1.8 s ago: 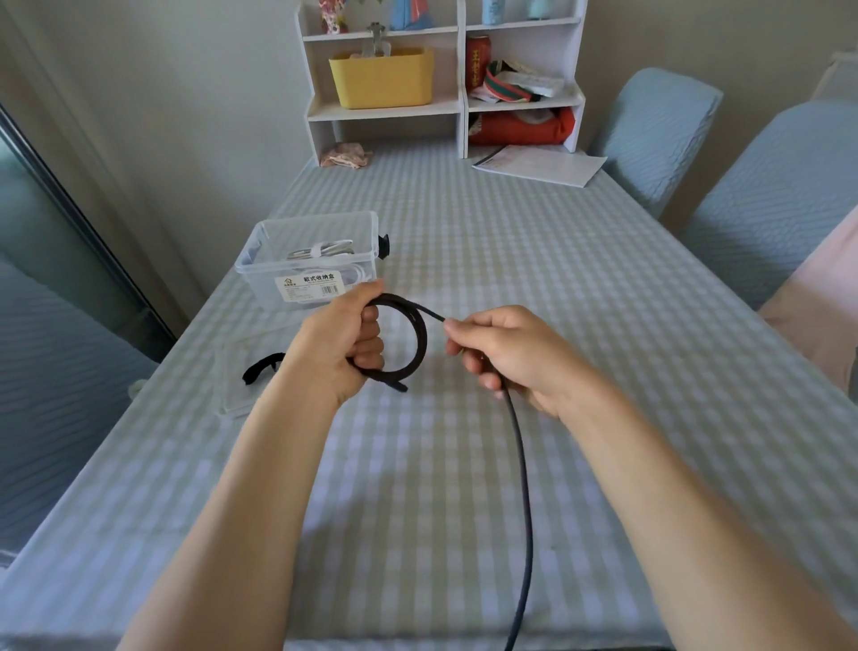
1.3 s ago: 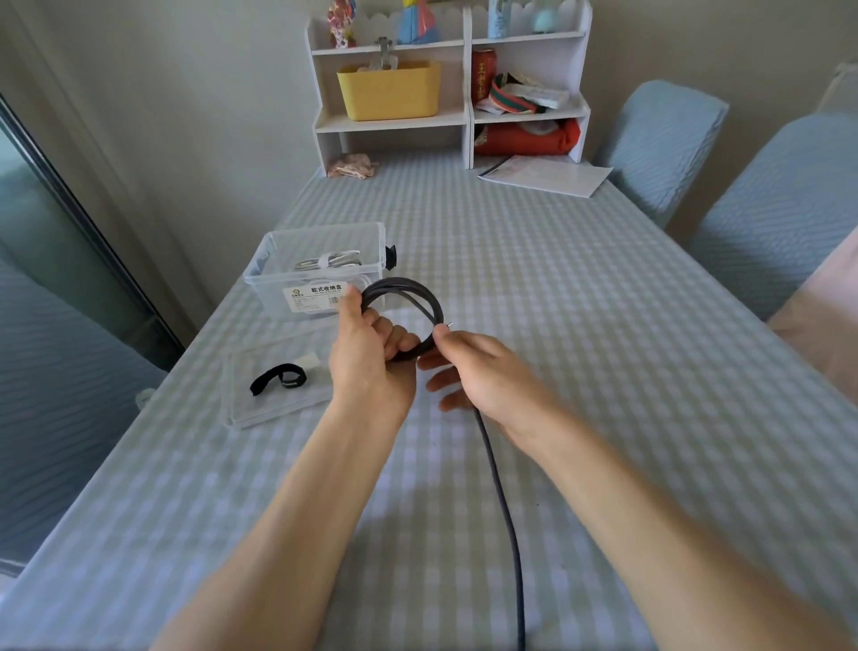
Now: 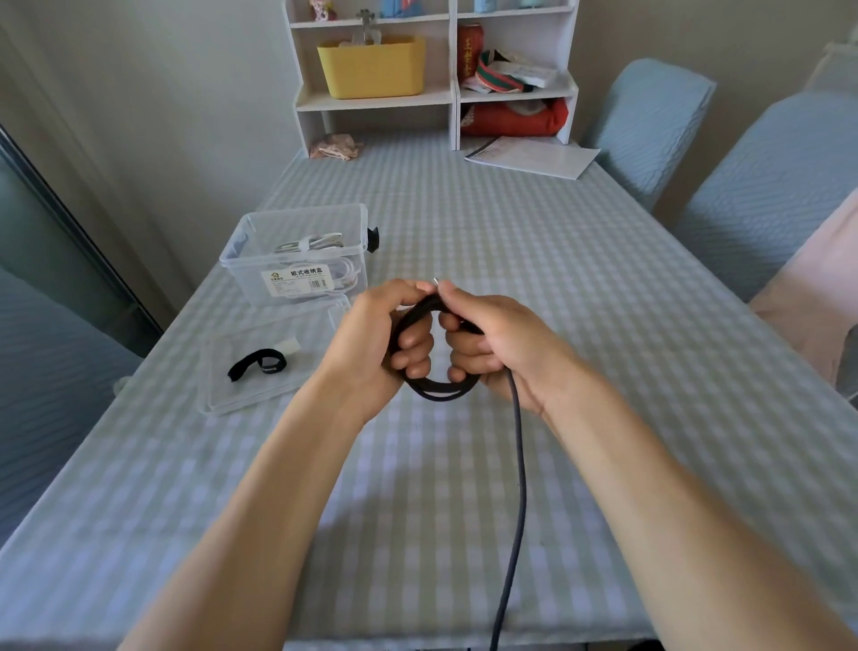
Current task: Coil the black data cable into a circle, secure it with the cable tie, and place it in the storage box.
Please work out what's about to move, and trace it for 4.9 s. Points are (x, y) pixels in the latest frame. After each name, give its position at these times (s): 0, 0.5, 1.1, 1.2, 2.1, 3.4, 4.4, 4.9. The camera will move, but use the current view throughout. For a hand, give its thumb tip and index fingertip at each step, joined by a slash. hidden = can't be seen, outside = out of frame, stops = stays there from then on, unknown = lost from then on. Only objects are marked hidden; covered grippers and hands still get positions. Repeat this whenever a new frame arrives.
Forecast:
black data cable: (437, 346) (430, 343) (418, 328) (430, 328) (444, 358) (384, 308) (435, 332) (426, 332)
left hand: (425, 292)/(428, 303) (418, 281)/(403, 311) (396, 273)/(383, 299) (407, 288)/(404, 297) (446, 288)/(431, 317) (351, 272)/(344, 291) (411, 272)/(418, 297) (406, 289)/(400, 302)
right hand: (435, 281)/(449, 326) (434, 307)/(434, 337) (442, 293)/(435, 321) (455, 276)/(445, 311) (441, 297)/(442, 336) (409, 301)/(391, 360) (448, 290)/(442, 318) (450, 290)/(428, 318)

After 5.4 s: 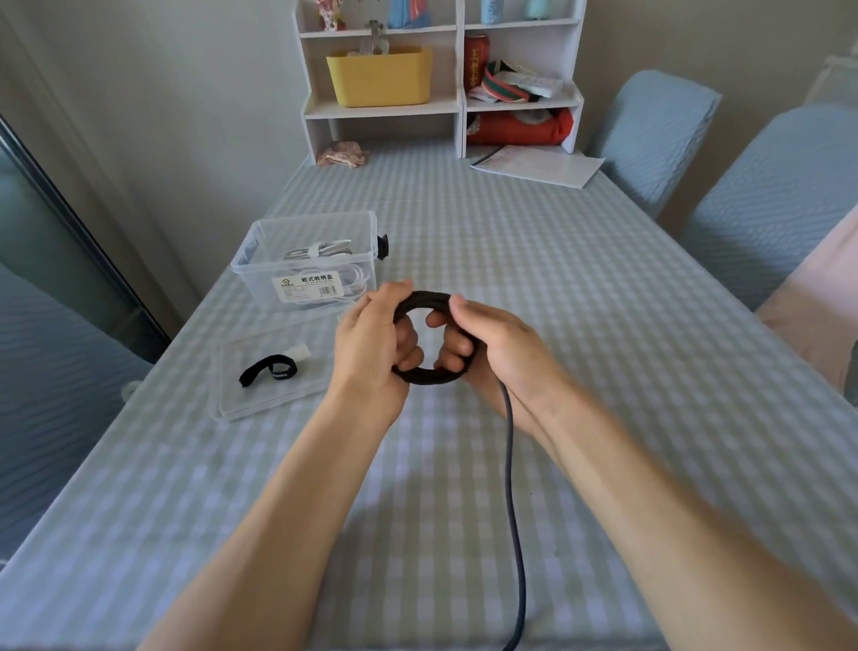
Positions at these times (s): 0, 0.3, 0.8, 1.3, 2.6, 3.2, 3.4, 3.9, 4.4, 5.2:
black data cable: (432, 337) (460, 360) (444, 332) (452, 342) (406, 321) (420, 323) (419, 325) (408, 335) (442, 341) (446, 341)
left hand: (412, 292)/(399, 312) (449, 302)/(431, 330) (423, 287)/(427, 304) (423, 307)/(424, 313) (374, 281)/(366, 302) (379, 283)/(385, 301) (374, 286)/(384, 305) (368, 287)/(374, 312) (421, 289)/(410, 312) (440, 276)/(439, 297)
right hand: (450, 298)/(430, 329) (463, 306)/(461, 342) (465, 285)/(440, 313) (466, 295)/(453, 322) (450, 288)/(413, 351) (458, 288)/(432, 314) (453, 285)/(430, 318) (448, 297)/(416, 333) (463, 287)/(431, 320) (469, 305)/(441, 323)

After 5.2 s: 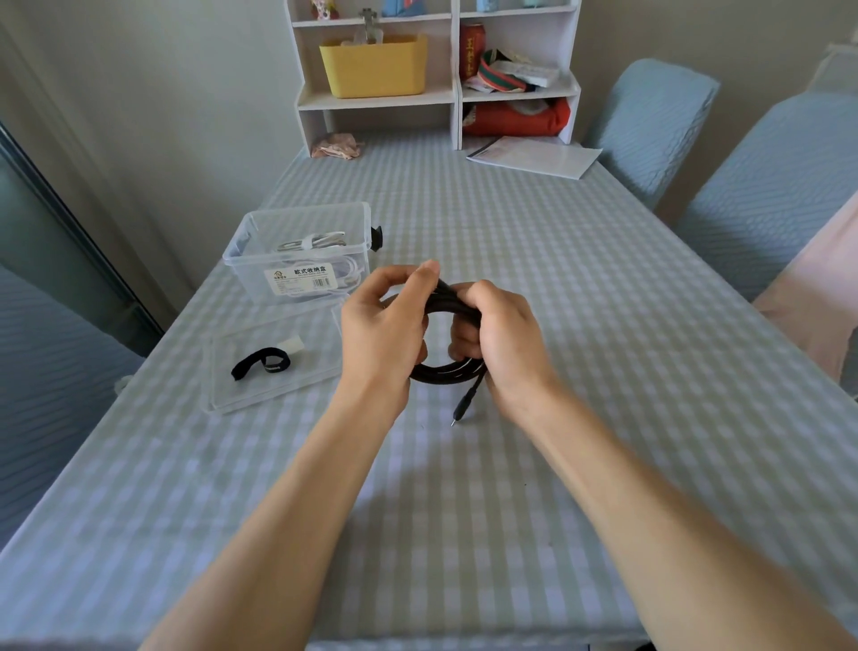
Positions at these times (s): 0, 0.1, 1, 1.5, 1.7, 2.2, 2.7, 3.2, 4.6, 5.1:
black data cable: (440, 333) (438, 333) (446, 351) (444, 346) (459, 348) (471, 350) (485, 342) (461, 339) (460, 340) (460, 361)
left hand: (433, 266)/(432, 288) (422, 275)/(421, 293) (437, 284)/(440, 317) (424, 287)/(422, 314) (440, 288)/(443, 318) (446, 295)/(459, 327) (479, 370)/(471, 291) (449, 365)/(444, 314) (449, 375)/(445, 309) (418, 388)/(421, 366)
right hand: (463, 296)/(435, 315) (456, 294)/(429, 319) (441, 281)/(453, 313) (453, 291)/(445, 319) (466, 302)/(474, 314) (478, 307)/(487, 309) (488, 302)/(476, 306) (468, 314)/(444, 316) (471, 326)/(445, 330) (471, 348)/(458, 366)

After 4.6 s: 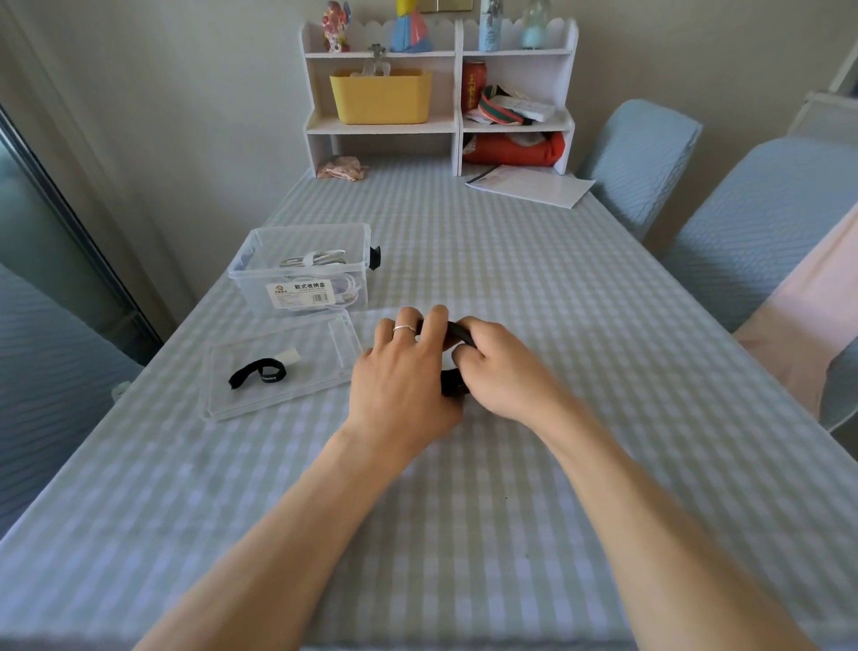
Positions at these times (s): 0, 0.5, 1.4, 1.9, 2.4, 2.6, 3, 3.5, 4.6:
black data cable: (450, 357) (449, 377) (411, 416) (384, 464) (257, 443) (210, 421) (205, 412) (213, 427) (383, 475)
black velcro cable tie: (259, 372) (259, 372) (259, 372) (259, 372) (259, 372) (259, 372) (273, 371) (328, 383) (461, 494)
left hand: (439, 390)/(438, 327) (409, 402)/(412, 380) (381, 400)/(380, 386) (336, 505)/(327, 495) (233, 444)/(224, 432) (193, 435)/(178, 434) (197, 424)/(182, 429) (201, 440)/(189, 440) (354, 489)/(351, 483)
right hand: (461, 344)/(437, 347) (460, 364)/(447, 381) (410, 415)/(417, 397) (387, 460)/(402, 464) (361, 440)/(368, 423) (296, 410)/(302, 411) (261, 378)/(258, 376) (329, 392)/(316, 384) (448, 473)/(438, 475)

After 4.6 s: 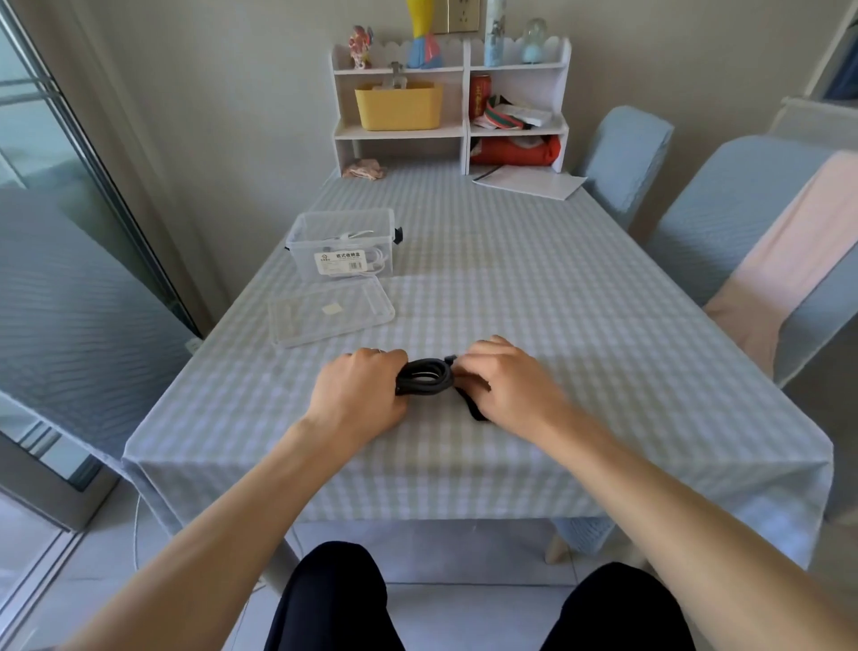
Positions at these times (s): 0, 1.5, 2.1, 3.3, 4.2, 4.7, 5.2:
black data cable: (412, 377) (454, 384) (441, 389) (432, 393) stops
black velcro cable tie: (468, 396) (440, 407) (440, 407) (440, 407) (437, 398) (431, 374) (430, 364)
left hand: (390, 388)/(389, 381) (432, 380)/(438, 352) (427, 399)/(438, 384) (424, 408)/(433, 387) (421, 393)/(427, 382) (421, 396)/(429, 384) (427, 384)/(432, 385)
right hand: (458, 377)/(451, 380) (447, 401)/(442, 378) (444, 409)/(436, 364) (432, 398)/(426, 371) (439, 395)/(424, 371) (438, 390)/(436, 391) (429, 364)/(432, 375)

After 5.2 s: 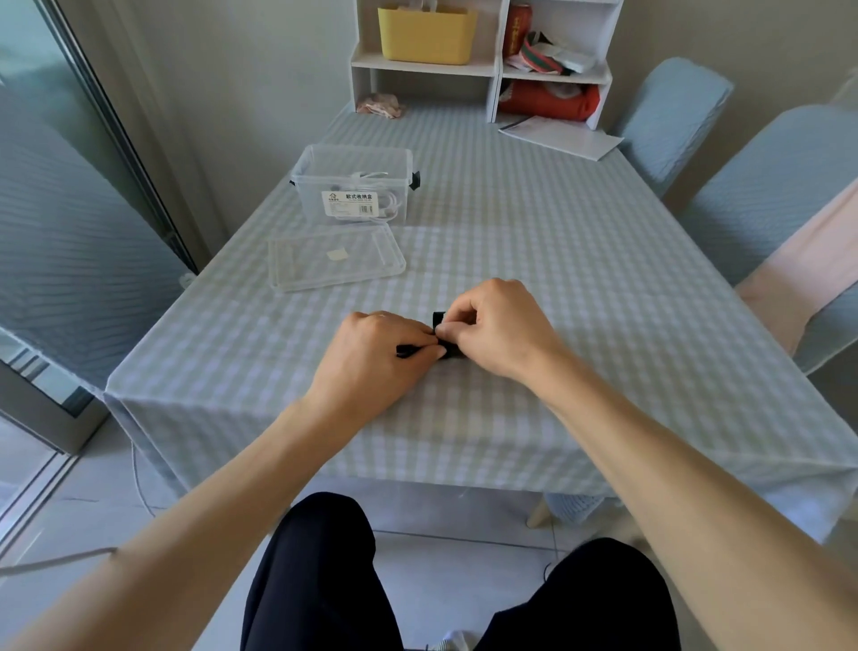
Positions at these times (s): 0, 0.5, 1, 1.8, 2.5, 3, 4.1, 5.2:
black data cable: (436, 349) (432, 344) (436, 341) (427, 353) (431, 346) (429, 340) (421, 315) (426, 290)
black velcro cable tie: (440, 323) (439, 319) (450, 331) (440, 336) (441, 338) (439, 337) (437, 316) (435, 290)
left hand: (435, 344)/(441, 346) (435, 343)/(442, 330) (438, 341)/(450, 329) (441, 339)/(434, 334) (430, 347)/(440, 339) (430, 337)/(424, 342) (429, 320)/(432, 315) (392, 278)/(407, 270)
right hand: (439, 323)/(441, 335) (434, 322)/(446, 315) (441, 307)/(440, 322) (465, 336)/(468, 355) (454, 331)/(468, 346) (473, 315)/(464, 342) (445, 323)/(447, 326) (446, 279)/(440, 281)

